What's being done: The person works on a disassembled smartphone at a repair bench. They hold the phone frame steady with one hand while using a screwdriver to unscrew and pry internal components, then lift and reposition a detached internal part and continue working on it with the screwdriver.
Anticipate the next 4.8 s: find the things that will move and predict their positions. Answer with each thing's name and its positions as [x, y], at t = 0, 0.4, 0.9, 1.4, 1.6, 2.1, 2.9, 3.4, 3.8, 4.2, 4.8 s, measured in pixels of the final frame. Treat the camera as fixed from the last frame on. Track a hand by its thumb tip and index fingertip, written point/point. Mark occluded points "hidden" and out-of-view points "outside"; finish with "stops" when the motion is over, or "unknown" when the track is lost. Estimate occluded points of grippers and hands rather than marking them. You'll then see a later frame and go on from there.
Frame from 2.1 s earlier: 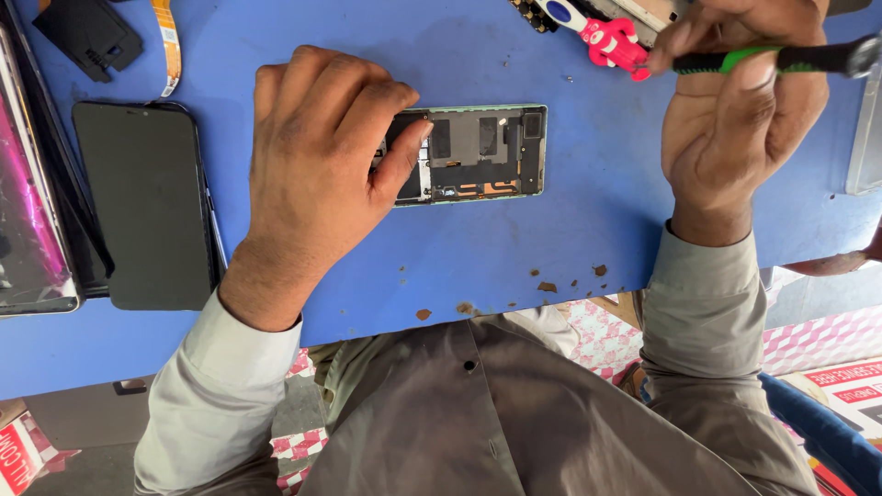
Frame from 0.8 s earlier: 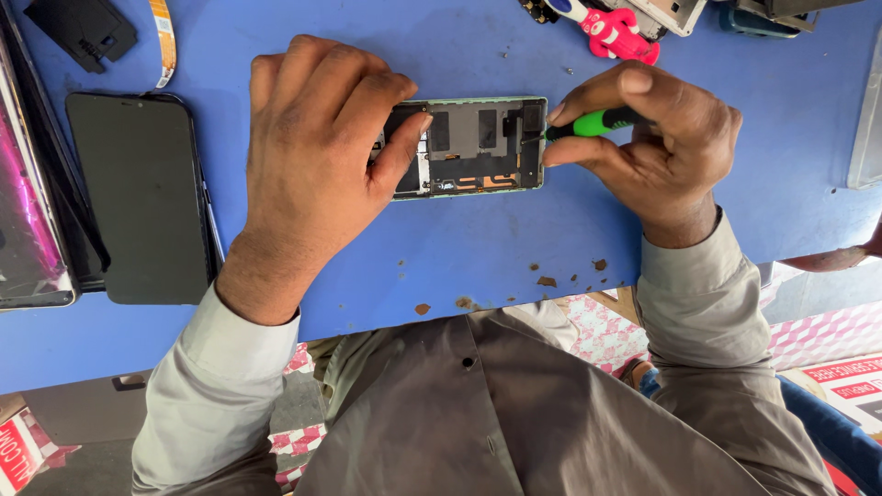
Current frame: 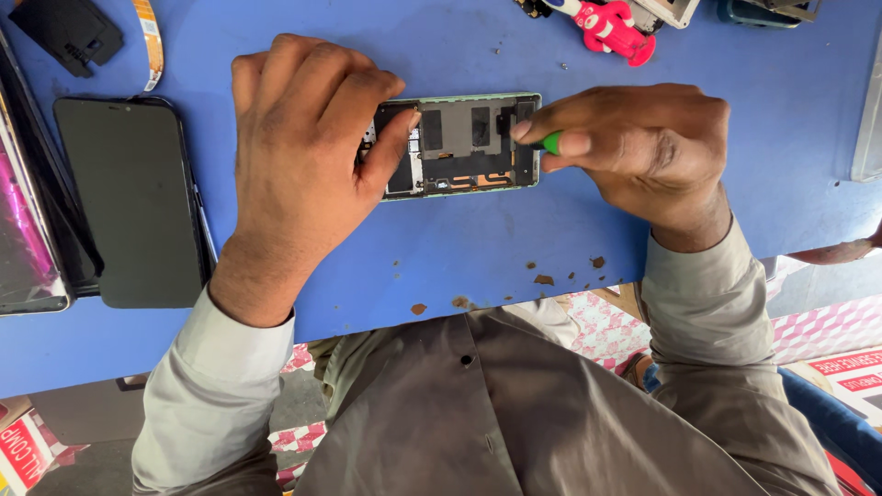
green and black screwdriver: [554, 142] [566, 130] [573, 117] [571, 113] [562, 130] [565, 146] [583, 119] [563, 135] [623, 87] [647, 66] [607, 81]
left hand: [403, 120]/[388, 98] [402, 120]/[387, 98] [404, 119]/[389, 97] [411, 118]/[391, 84] stops
right hand: [545, 150]/[558, 136] [541, 142]/[577, 102] [545, 152]/[582, 99] [538, 156]/[579, 95] [533, 144]/[572, 98] [557, 153]/[569, 139] [569, 135]/[605, 81] [546, 161]/[581, 107] [609, 95]/[694, 3] [623, 83]/outside [586, 94]/[665, 6]

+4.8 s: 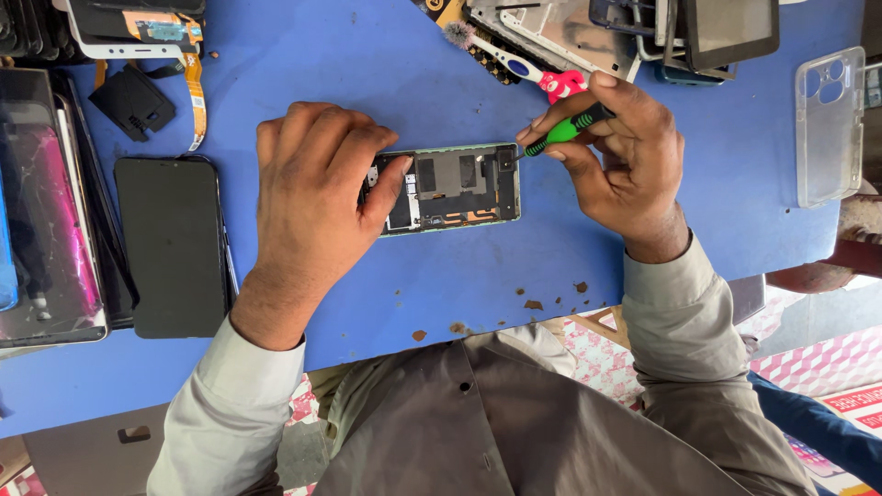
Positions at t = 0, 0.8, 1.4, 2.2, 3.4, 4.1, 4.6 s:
green and black screwdriver: [562, 132] [595, 94] [590, 95] [593, 94] [560, 176] [550, 189] [549, 203]
right hand: [550, 143]/[596, 77] [576, 99]/[649, 35] [564, 99]/[635, 34] [573, 92]/[645, 34] [537, 188]/[581, 123] [516, 214]/[567, 156] [530, 237]/[569, 186]

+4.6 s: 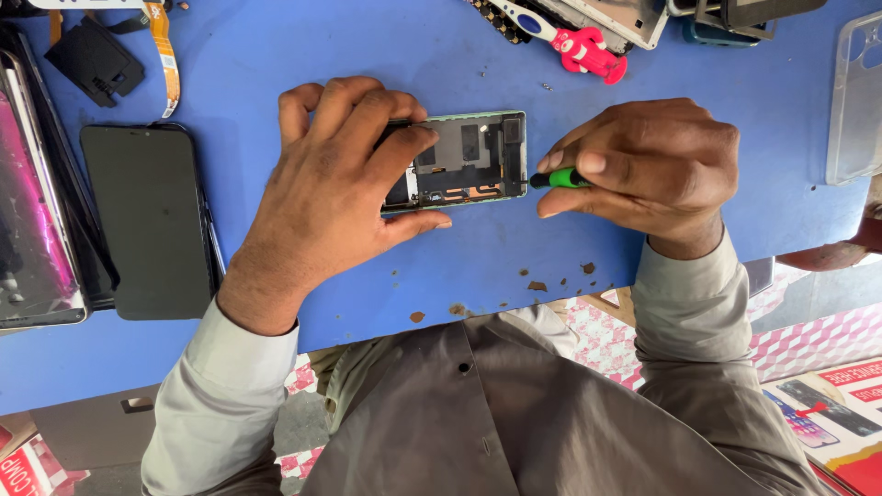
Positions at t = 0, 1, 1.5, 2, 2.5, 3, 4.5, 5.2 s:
green and black screwdriver: [562, 178] [548, 188] [552, 190] [543, 185] hidden hidden [546, 180] [547, 177]
left hand: [436, 235]/[425, 142] [392, 131]/[370, 106] [387, 132]/[367, 114] [382, 134]/[368, 124] [371, 141]/[366, 130] [373, 141]/[364, 134] [386, 131]/[368, 129] [379, 139]/[364, 136]
right hand: [540, 215]/[587, 159] [551, 219]/[569, 195] [553, 221]/[563, 198] [549, 194]/[554, 177] [558, 219]/[554, 198] [544, 213]/[543, 196] [546, 186]/[556, 168] [544, 195]/[557, 158]

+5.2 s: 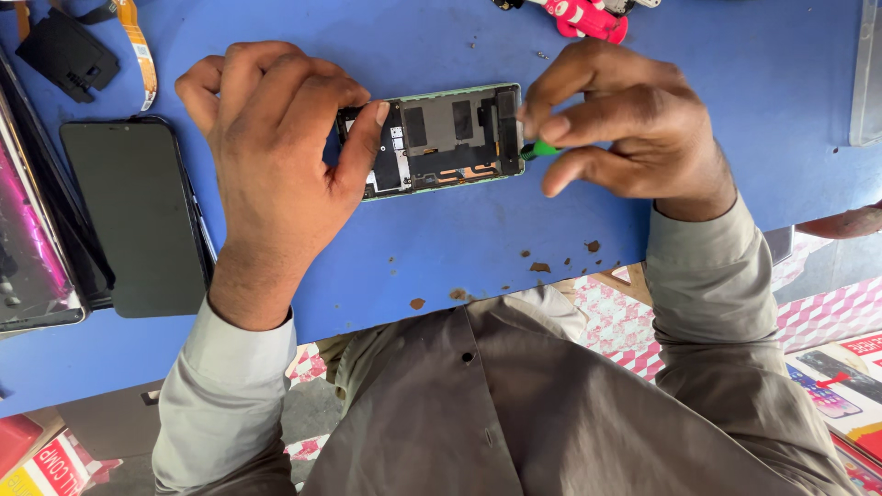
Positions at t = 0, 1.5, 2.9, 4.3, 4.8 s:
green and black screwdriver: [544, 147] [544, 149] [642, 28] [599, 97] [610, 100]
black phone speaker module: [509, 132] [509, 132] [509, 132] [509, 109] [491, 75]
left hand: [367, 116]/[350, 113] [372, 121]/[352, 119] [467, 204]/[452, 113] [511, 178]/[489, 61] [492, 156]/[446, 36]
right hand: [544, 167]/[553, 125] [544, 162]/[551, 127] [634, 45]/outside [542, 92]/[563, 65] [539, 96]/[564, 66]

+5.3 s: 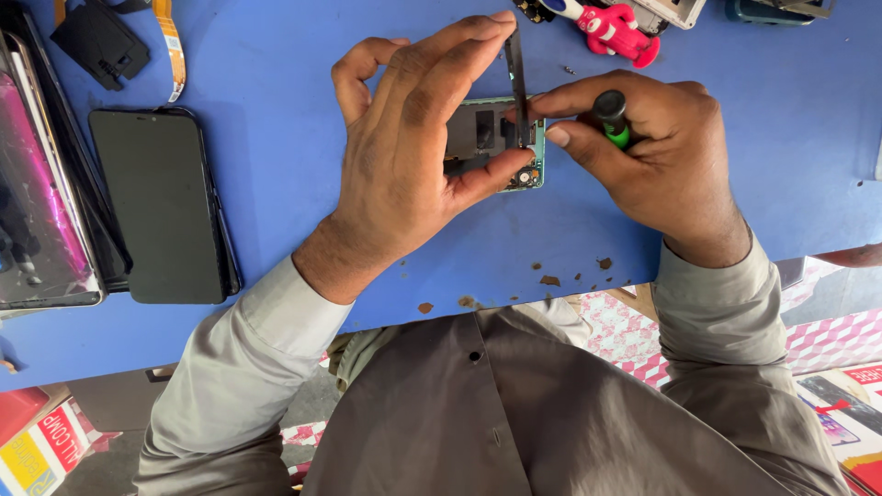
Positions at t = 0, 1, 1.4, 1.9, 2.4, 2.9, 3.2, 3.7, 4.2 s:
green and black screwdriver: [617, 130] [594, 117] [650, 99] [624, 93] [648, 88] [591, 176] [584, 189] [596, 168] [634, 83]
black phone speaker module: [518, 85] [510, 109] [481, 84] [476, 87] [477, 87] [493, 99] [505, 83] [484, 81] [503, 116]
left hand: [505, 169]/[483, 52] [522, 175]/[494, 56] [517, 156]/[435, 20] [503, 157]/[423, 34] [516, 150]/[424, 41] [523, 169]/[447, 46] [520, 161]/[459, 40] [501, 150]/[441, 30] [482, 186]/[478, 79]
right hand: [553, 128]/[549, 102] [558, 136]/[535, 136] [579, 101]/[579, 94] [609, 82]/[590, 68] [618, 68]/[608, 57] [521, 182]/[544, 106] [516, 149]/[521, 113] [534, 127]/[543, 93] [585, 59]/[602, 75]

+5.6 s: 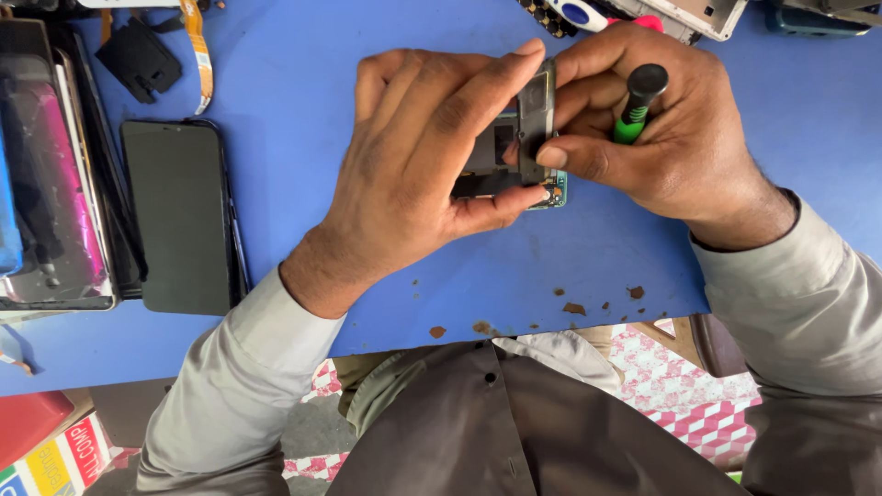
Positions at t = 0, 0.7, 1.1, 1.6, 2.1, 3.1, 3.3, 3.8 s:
green and black screwdriver: [630, 124] [710, 82] [712, 57] [618, 130] [624, 126] [618, 132] [602, 139] [602, 142]
black phone speaker module: [536, 121] [511, 125] [480, 34] [493, 11] [496, 21] [492, 29] stops
left hand: [531, 193]/[521, 66] [527, 225]/[495, 50] [495, 101]/outside [476, 80]/[487, 21] [473, 84]/[484, 24] [471, 84]/[470, 42] [472, 86]/[471, 46] [471, 85]/[472, 49]
right hand: [552, 152]/[554, 80] [746, 3]/[637, 57] [827, 66]/[673, 67] [554, 128]/[570, 84] [562, 116]/[569, 90] [564, 114]/[569, 93] [563, 119]/[571, 102] [562, 118]/[569, 101]

